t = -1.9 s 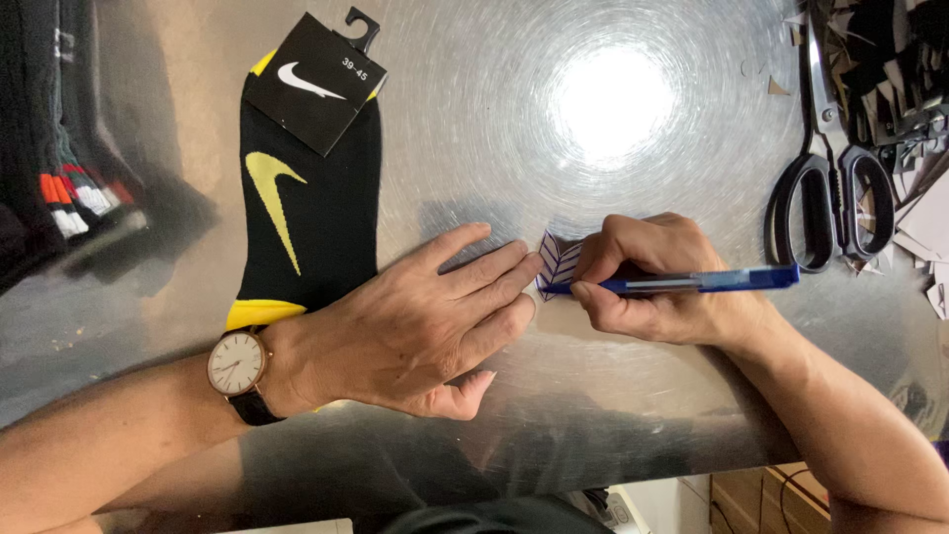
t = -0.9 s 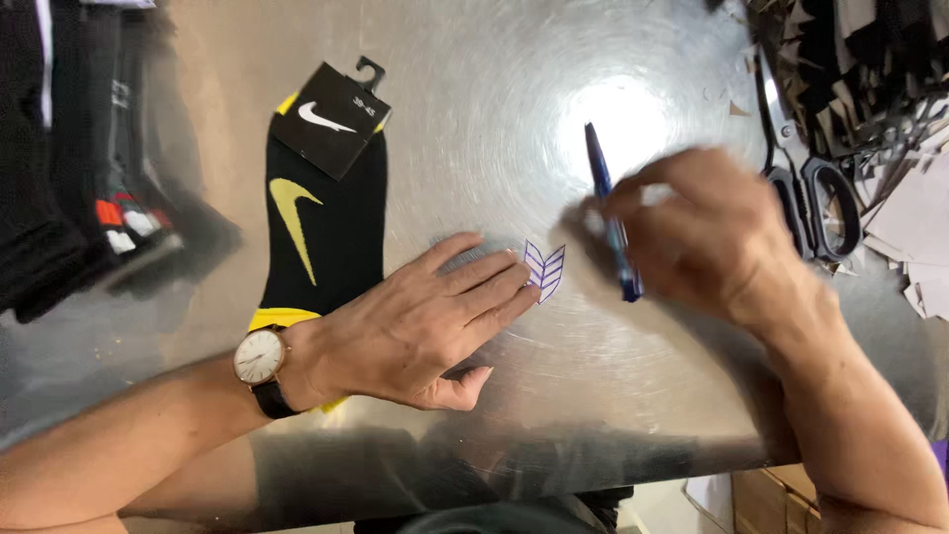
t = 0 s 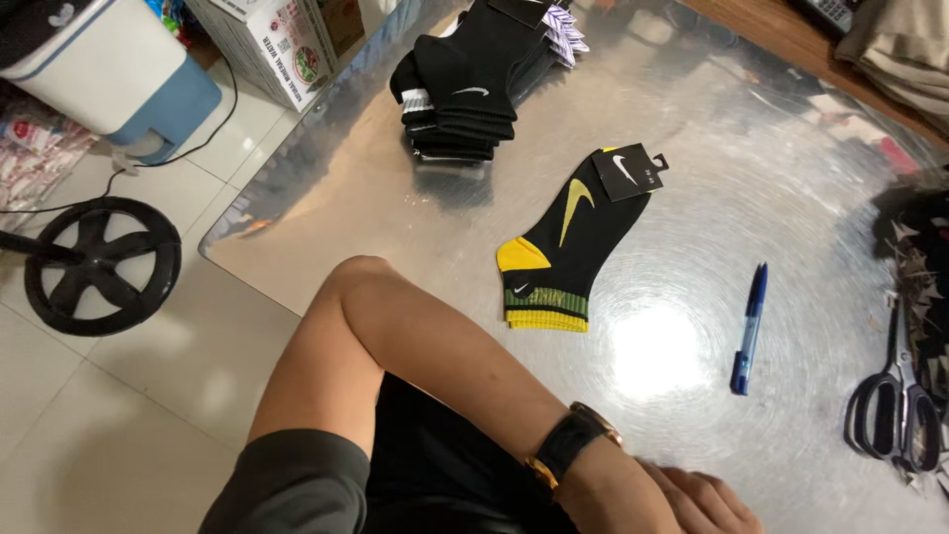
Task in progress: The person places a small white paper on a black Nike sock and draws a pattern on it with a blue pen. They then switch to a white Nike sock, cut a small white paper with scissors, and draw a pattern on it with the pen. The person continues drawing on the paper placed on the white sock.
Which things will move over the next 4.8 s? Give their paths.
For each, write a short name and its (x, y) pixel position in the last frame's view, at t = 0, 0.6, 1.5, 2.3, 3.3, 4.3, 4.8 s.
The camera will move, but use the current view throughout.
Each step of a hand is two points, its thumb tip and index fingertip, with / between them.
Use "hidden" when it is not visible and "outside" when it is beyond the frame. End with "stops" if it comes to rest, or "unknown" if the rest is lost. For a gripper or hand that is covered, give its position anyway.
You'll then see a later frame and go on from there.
paper cutout with blue chevron pattern: (653, 316) (669, 266) (625, 221) (613, 198) (606, 206) (618, 178) hidden
black and yellow Nike socks: (574, 237) (524, 268) (525, 268) (526, 268) (528, 270) (522, 263) (543, 143)
left hand: outside/(663, 522) (576, 231)/(579, 209) (587, 221)/(576, 220) (587, 216)/(578, 216) (584, 206)/(574, 203) (580, 234)/(582, 219) (485, 248)/(487, 231)
right hand: (655, 498)/(647, 461) (691, 281)/(684, 266) (649, 239)/(647, 229) (623, 214)/(614, 201) (615, 220)/(614, 213) (613, 183)/(628, 163) (655, 51)/(691, 30)

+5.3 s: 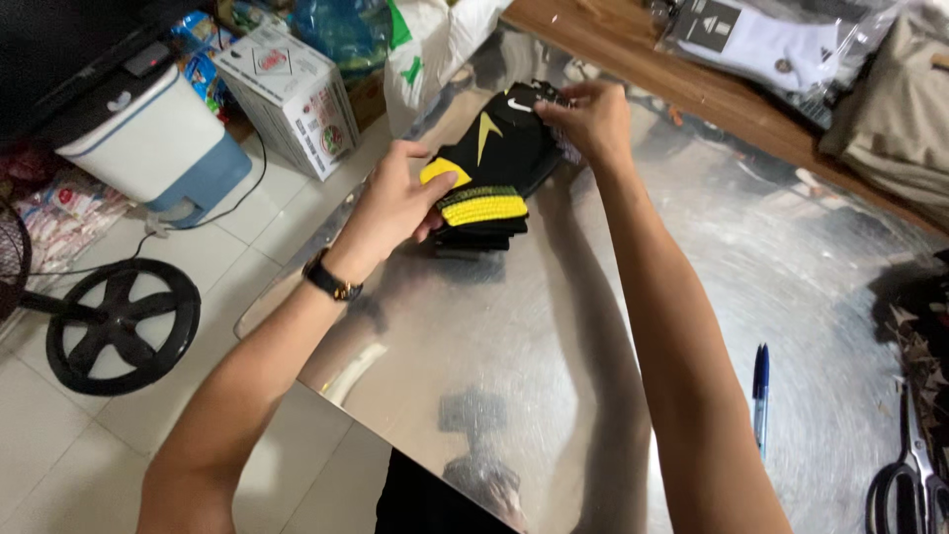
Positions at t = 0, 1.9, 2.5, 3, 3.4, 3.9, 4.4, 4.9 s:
black and yellow Nike socks: (492, 153) (612, 217) stops
white Nike socks with blue cuff: hidden hidden (809, 298) (657, 352) (667, 346) (696, 416) (673, 393) (592, 367)
left hand: (448, 180)/(423, 156) (686, 416)/(649, 414) (669, 505)/(652, 474) (664, 328)/(659, 331) (688, 277)/(678, 265) (617, 428)/(605, 409) (649, 385)/(680, 344) (625, 403)/(657, 329)
right hand: (546, 102)/(568, 89) (898, 460)/(898, 450) (749, 468)/(734, 441) (772, 476)/(777, 460) (631, 463)/(650, 414) (833, 411)/(825, 421) outside outside

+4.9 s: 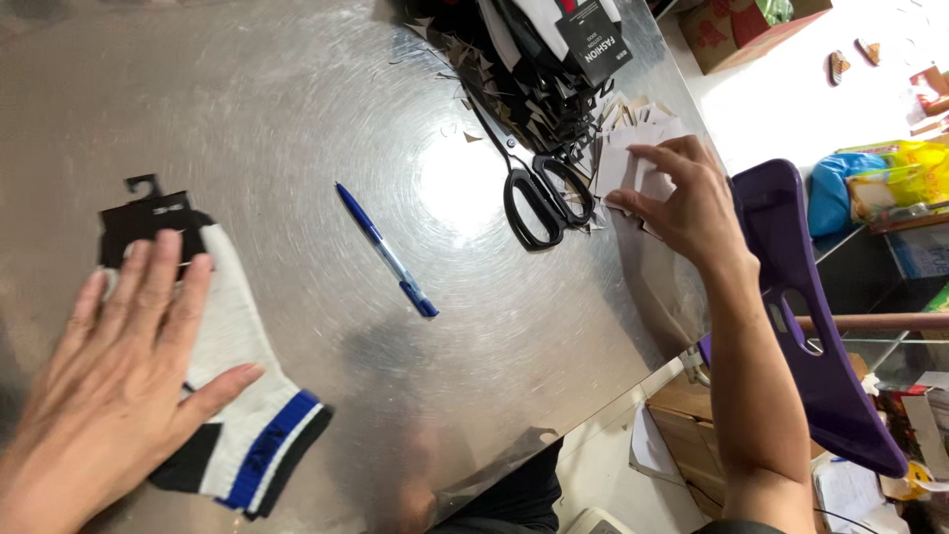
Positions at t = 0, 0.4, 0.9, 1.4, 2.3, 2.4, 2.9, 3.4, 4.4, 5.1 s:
small plain white paper: (649, 175) (655, 161) (376, 315) (349, 289) (353, 286) (350, 289) (343, 300) (347, 306) (327, 269) (265, 264)
black-handled scissors: (526, 171) (526, 171) (526, 171) (526, 171) (526, 171) (526, 171) (526, 171) (526, 171) (540, 201) (415, 326)
left hand: (252, 375)/(192, 261) (230, 387)/(171, 258) (372, 325)/(375, 305) (348, 301)/(345, 263) (342, 315)/(336, 293) (342, 315)/(336, 295) (325, 306)/(335, 296) (336, 315)/(343, 303) (316, 284)/(329, 273) (264, 293)/(262, 271)
right hand: (614, 201)/(638, 154) (674, 164)/(677, 160) (414, 328)/(409, 298) (404, 308)/(404, 257) (368, 304)/(350, 275) (366, 305)/(350, 279) (368, 294)/(359, 289) (373, 295)/(369, 296) (569, 246)/(578, 212) (438, 382)/(384, 325)

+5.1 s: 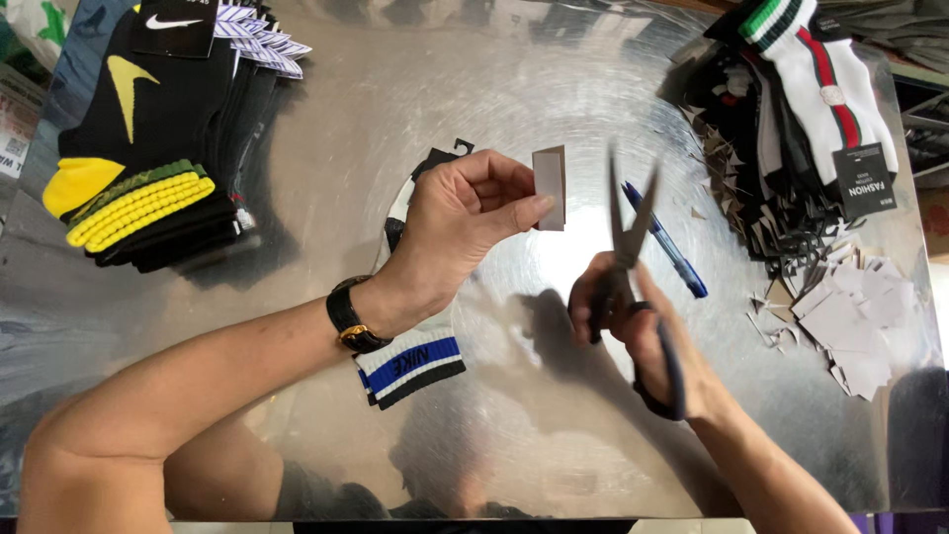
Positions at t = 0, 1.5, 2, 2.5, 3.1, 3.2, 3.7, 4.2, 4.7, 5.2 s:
small plain white paper: (549, 188) (560, 223) (542, 247) (540, 221) (545, 221) (545, 222) (544, 230) (553, 220) (562, 243) (560, 257)
black-handled scissors: (629, 282) (575, 291) (592, 308) (610, 282) (581, 287) (580, 289) (579, 295) (620, 282) (614, 292) (604, 297)
left hand: (540, 207)/(540, 194) (553, 239)/(551, 226) (542, 258)/(545, 249) (539, 228)/(538, 222) (542, 230)/(548, 223) (540, 231)/(547, 223) (545, 236)/(546, 236) (547, 243)/(555, 236) (550, 262)/(573, 250) (547, 276)/(570, 268)
right hand: (650, 323)/(581, 282) (562, 318)/(542, 312) (633, 302)/(563, 333) (624, 308)/(563, 284) (580, 315)/(540, 292) (575, 318)/(540, 291) (581, 321)/(545, 318) (629, 317)/(587, 286) (618, 333)/(590, 309) (612, 333)/(590, 338)

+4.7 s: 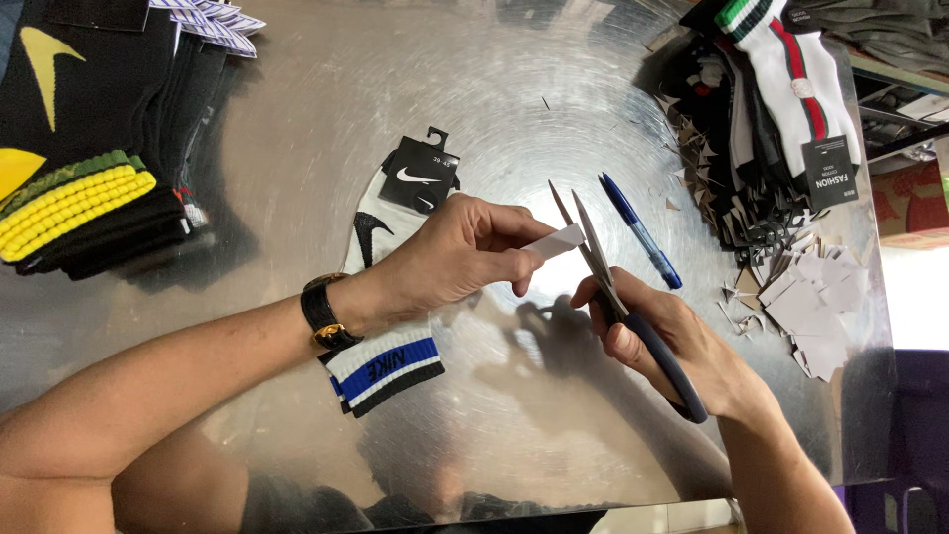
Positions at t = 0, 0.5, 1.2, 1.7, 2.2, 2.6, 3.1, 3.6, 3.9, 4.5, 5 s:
small plain white paper: (555, 243) (553, 258) (468, 160) (473, 202) (478, 243) (462, 231) (572, 198) (573, 215) (570, 215) (572, 218) (557, 222)
black-handled scissors: (609, 294) (597, 299) (653, 272) (692, 295) (657, 259) (611, 224) (607, 264) (575, 270) (573, 272) (577, 279) (582, 277)
left hand: (543, 264)/(565, 250) (540, 278)/(562, 269) (468, 182)/(464, 164) (449, 145)/(457, 126) (465, 251)/(469, 245) (453, 236)/(457, 230) (558, 213)/(563, 197) (558, 223)/(567, 218) (556, 224)/(565, 218) stops
right hand: (616, 338)/(582, 309) (608, 336)/(583, 339) (671, 306)/(611, 317) (712, 323)/(632, 323) (610, 328)/(620, 276) (588, 259)/(594, 223) (619, 309)/(557, 253) (572, 316)/(532, 265) (567, 315)/(531, 275) (574, 320)/(536, 293) (583, 318)/(548, 299)

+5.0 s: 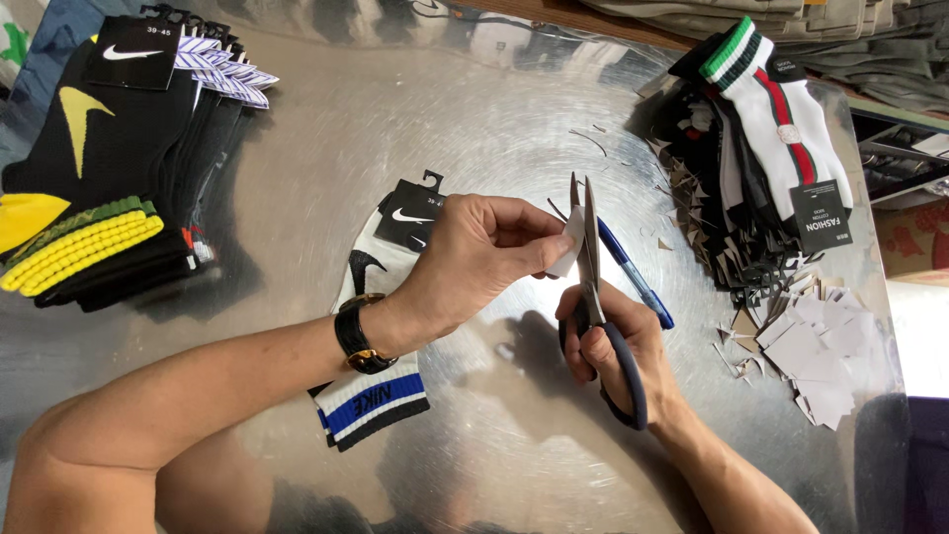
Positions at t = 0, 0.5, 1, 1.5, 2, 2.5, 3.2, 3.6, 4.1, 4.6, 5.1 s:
small plain white paper: (566, 243) (554, 244) (557, 251) (579, 258) (557, 224) (563, 229) (561, 229) (569, 245) (569, 254) (566, 257) (565, 263)
black-handled scissors: (592, 297) (606, 298) (670, 277) (635, 283) (595, 304) (597, 301) (600, 302) (600, 302) (602, 305) stops
left hand: (563, 245)/(571, 244) (552, 243)/(563, 236) (551, 249)/(554, 239) (571, 265)/(579, 260) (552, 234)/(558, 224) (554, 240)/(565, 234) (551, 234)/(562, 226) (559, 249)/(571, 240) (561, 256)/(572, 244) (559, 256)/(569, 247) (558, 259)/(565, 254)
right hand: (593, 334)/(560, 320) (598, 325)/(586, 333) (636, 299)/(622, 271) (608, 305)/(597, 279) (593, 355)/(565, 312) (593, 349)/(573, 323) (585, 341)/(584, 331) (590, 346)/(578, 327) (600, 348)/(586, 337) (607, 349)/(589, 340) (608, 352)/(594, 342)

